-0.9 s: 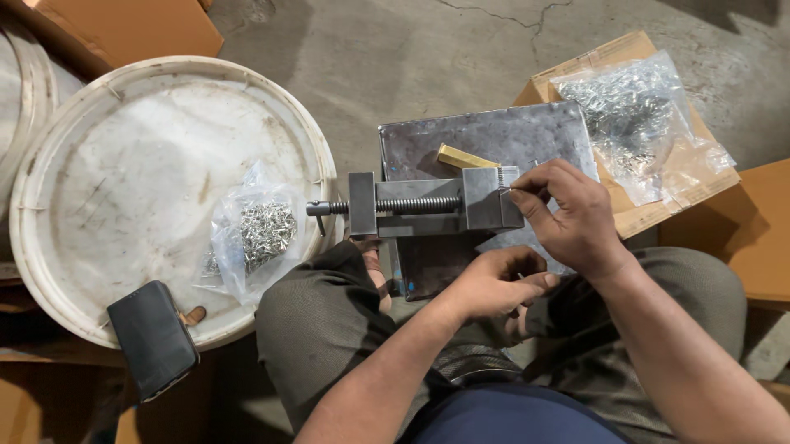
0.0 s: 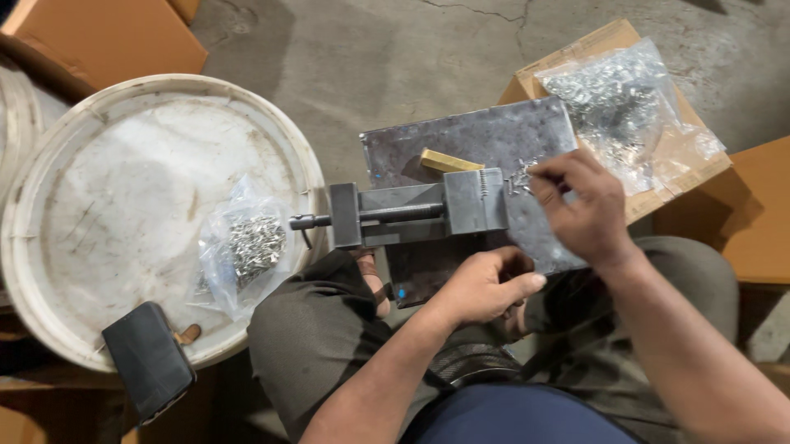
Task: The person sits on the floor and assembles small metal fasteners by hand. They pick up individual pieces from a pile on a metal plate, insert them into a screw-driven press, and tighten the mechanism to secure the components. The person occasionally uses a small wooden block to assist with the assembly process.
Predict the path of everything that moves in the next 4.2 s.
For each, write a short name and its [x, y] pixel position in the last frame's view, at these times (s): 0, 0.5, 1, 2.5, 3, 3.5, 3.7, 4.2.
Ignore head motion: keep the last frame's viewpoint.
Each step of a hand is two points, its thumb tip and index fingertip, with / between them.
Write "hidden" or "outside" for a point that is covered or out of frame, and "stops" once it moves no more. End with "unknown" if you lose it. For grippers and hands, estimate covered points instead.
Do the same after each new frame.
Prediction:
small silver metal pin: hidden hidden hidden [520, 240] [528, 237] [517, 265] [509, 267] [488, 207]
left hand: [540, 280]/[534, 277] [501, 287]/[502, 280] [477, 283]/[477, 275] [500, 293]/[499, 285] [507, 285]/[504, 278] [511, 275]/[511, 261] [502, 267]/[509, 273] [517, 272]/[518, 267]
right hand: [536, 178]/[536, 169] [504, 209]/[523, 154] [554, 215]/[560, 188] [539, 242]/[535, 232] [542, 241]/[543, 232] [538, 261]/[533, 265] [522, 269]/[517, 265] [504, 211]/[504, 202]

